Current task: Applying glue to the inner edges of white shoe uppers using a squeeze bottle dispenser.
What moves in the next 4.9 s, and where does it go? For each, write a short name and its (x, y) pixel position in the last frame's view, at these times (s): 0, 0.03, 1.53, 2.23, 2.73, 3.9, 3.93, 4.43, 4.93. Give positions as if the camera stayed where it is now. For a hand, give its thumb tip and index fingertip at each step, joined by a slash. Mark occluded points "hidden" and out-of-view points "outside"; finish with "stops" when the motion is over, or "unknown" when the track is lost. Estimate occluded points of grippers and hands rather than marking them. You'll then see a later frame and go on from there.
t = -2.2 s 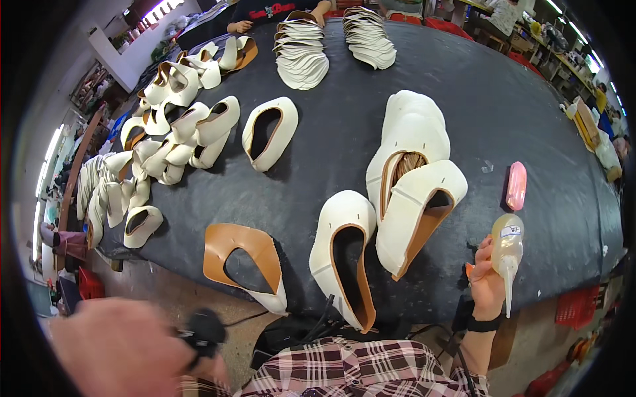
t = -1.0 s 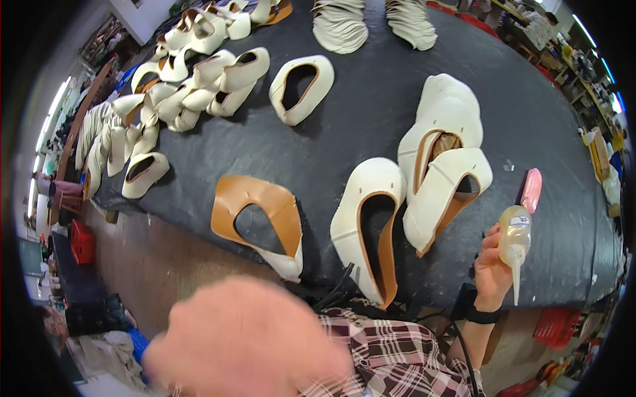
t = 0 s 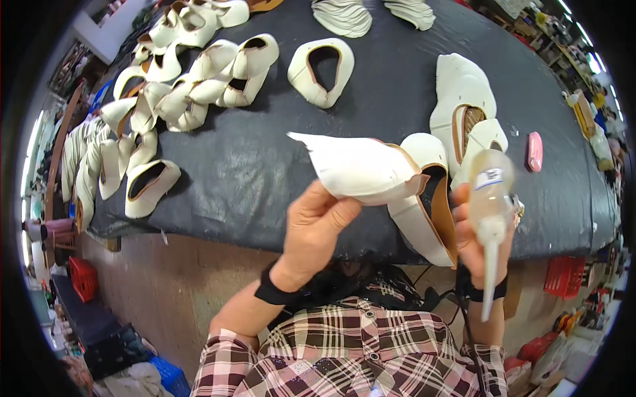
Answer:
translucent glue squeeze bottle: (490, 197) (482, 198) (550, 159) (542, 152) (545, 150) (536, 144) (537, 144) (500, 155) (497, 138)
white shoe upper with tan lining: (363, 169) (364, 168) (423, 192) (426, 192) (424, 190) (421, 182) (421, 181) (410, 171) (411, 164)
left hand: (352, 201)/(354, 173) (355, 201)/(357, 172) (425, 235)/(428, 223) (434, 231)/(435, 219) (436, 224)/(438, 213) (431, 219)/(433, 206) (431, 220)/(434, 207) (410, 207)/(412, 193) (411, 200)/(414, 186)
right hand: (517, 201)/(473, 184) (509, 199)/(464, 183) (563, 169)/(556, 142) (554, 162)/(549, 135) (555, 159)/(549, 136) (544, 152)/(533, 130) (543, 153)/(532, 131) (520, 161)/(502, 141) (512, 140)/(506, 117)

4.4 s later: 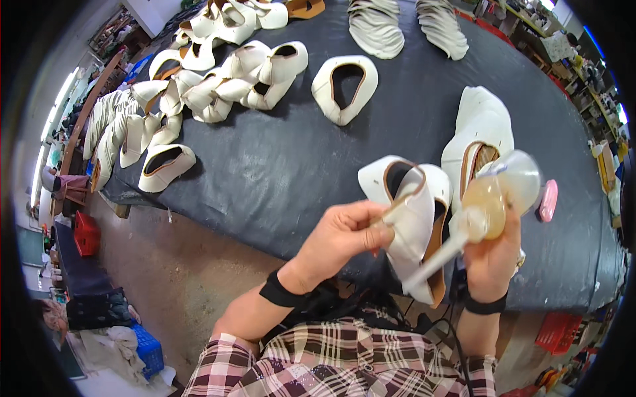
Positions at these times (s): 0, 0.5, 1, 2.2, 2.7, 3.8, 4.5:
translucent glue squeeze bottle: (499, 197) (495, 178) (514, 198) (542, 255) (537, 237) (537, 197) (531, 205)
white shoe upper with tan lining: (402, 198) (405, 190) (407, 126) (343, 63) stops
white shoe upper with tan lining: (429, 238) (429, 238) (429, 238) (429, 214) (419, 214) (422, 220) (423, 222)
left hand: (389, 233)/(397, 220) (392, 226)/(400, 213) (382, 117)/(391, 89) (428, 269)/(433, 259) (418, 242)/(424, 222) (422, 251)/(426, 233) (426, 253)/(432, 235)
right hand: (519, 206)/(505, 182) (508, 182)/(510, 157) (527, 205)/(508, 189) (547, 266)/(542, 242) (538, 246)/(536, 222) (540, 206)/(537, 187) (538, 211)/(535, 193)

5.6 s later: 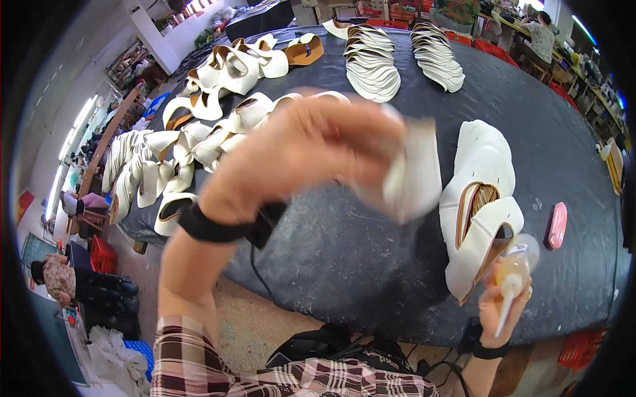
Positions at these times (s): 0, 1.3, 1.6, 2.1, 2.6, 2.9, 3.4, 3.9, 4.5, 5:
translucent glue squeeze bottle: (517, 265) (547, 327) (551, 315) (576, 275) (548, 270) (543, 269) (536, 268) (532, 265) (505, 260) (549, 296)
white shoe upper with tan lining: (407, 174) (331, 125) stops
white shoe upper with tan lining: (481, 243) (498, 235) (479, 253) (429, 328) (413, 329) (412, 325) (411, 322) (413, 314) (291, 280) (233, 214)
left hand: (376, 171)/(397, 133) (448, 284)/(459, 280) (470, 316)/(460, 301) (431, 343)/(436, 330) (416, 345)/(421, 334) (416, 342)/(422, 329) (417, 339)/(422, 328) (418, 331)/(424, 322) (298, 333)/(307, 323) (248, 289)/(273, 268)
right hand: (528, 276)/(510, 259) (553, 335)/(552, 319) (556, 322)/(550, 306) (580, 293)/(576, 261) (551, 285)/(551, 252) (549, 283)/(545, 253) (542, 281)/(538, 252) (537, 277)/(531, 248) (519, 268)/(498, 248) (553, 303)/(545, 282)

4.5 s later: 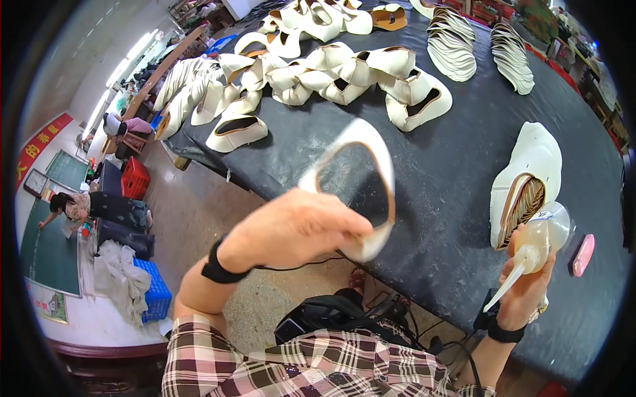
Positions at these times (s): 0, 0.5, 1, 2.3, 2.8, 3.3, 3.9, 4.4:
translucent glue squeeze bottle: (541, 238) (567, 296) (559, 341) (564, 290) (575, 259) (570, 262) (572, 269) hidden
white shoe upper with tan lining: (353, 189) (295, 132) stops
white shoe upper with tan lining: (523, 194) (523, 194) (523, 194) (498, 241) (483, 258) (481, 257) (485, 255) (481, 250)
left hand: (348, 239)/(361, 228) (304, 192)/(337, 174) (475, 240)/(499, 226) (481, 273)/(487, 255) (463, 280)/(472, 263) (460, 281)/(472, 265) (465, 283)/(476, 270) (465, 284)/(475, 270)
right hand: (551, 249)/(536, 225) (568, 306)/(566, 281) (558, 351)/(563, 332) (568, 300)/(565, 280) (576, 269)/(579, 246) (573, 275)/(576, 252) (574, 280)/(576, 259) unknown

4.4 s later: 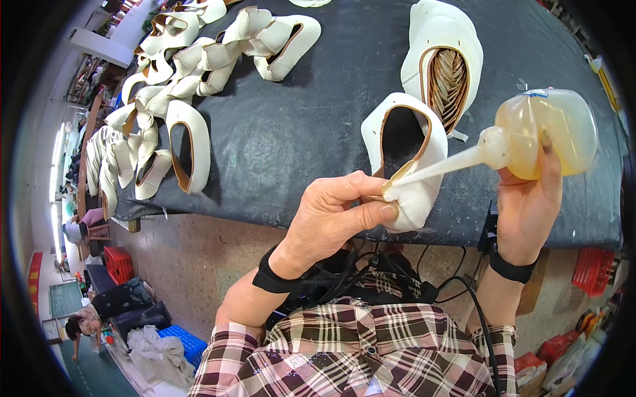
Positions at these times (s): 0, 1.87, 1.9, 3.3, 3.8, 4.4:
translucent glue squeeze bottle: hidden (543, 180) (547, 183) (585, 157) (557, 124) hidden
white shoe upper with tan lining: (405, 159) (352, 45) stops
white shoe upper with tan lining: (442, 72) (442, 72) (442, 72) (425, 186) (403, 190) (399, 182)
left hand: (390, 212)/(396, 189) (424, 156)/(450, 135) (421, 156)/(447, 134) (429, 192)/(432, 159) (385, 221)/(394, 187) (383, 216)/(392, 185)

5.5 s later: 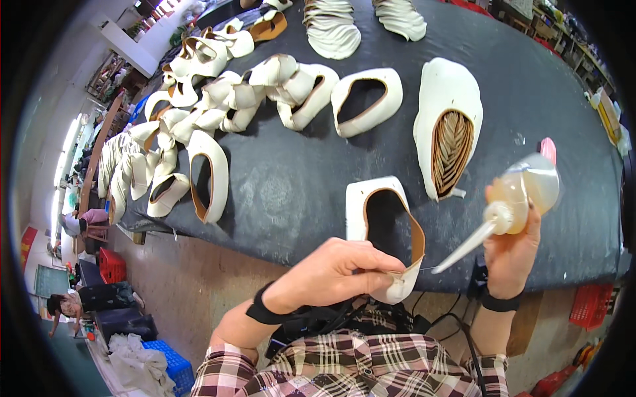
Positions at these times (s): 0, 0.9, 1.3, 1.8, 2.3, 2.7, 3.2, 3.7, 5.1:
translucent glue squeeze bottle: (522, 195) (557, 256) (552, 245) (544, 225) (534, 225) (477, 230) (470, 222) (494, 253) (562, 309)
white shoe upper with tan lining: (386, 236) (354, 72) stops
white shoe upper with tan lining: (448, 137) (448, 137) (447, 146) (446, 173) (437, 191) (421, 200) (364, 181) (404, 203) (412, 198)
small nested bunch of white shoe uppers: hidden hidden hidden (447, 180) (442, 183) (437, 181) (424, 185) (442, 193) (442, 193)
left hand: (384, 281)/(398, 268) (412, 178)/(439, 172) (408, 191)/(420, 183) (426, 227)/(436, 224) (423, 222)/(422, 220) (389, 223)/(393, 223) (332, 189)/(349, 175) (421, 237)/(425, 233) (416, 204)/(424, 188)
right hand: (533, 206)/(517, 181) (563, 269)/(558, 246) (559, 255)/(552, 235) (552, 233)/(540, 213) (546, 239)/(526, 214) (497, 235)/(466, 219) (481, 231)/(458, 218) (502, 258)/(490, 245) (563, 318)/(562, 303)

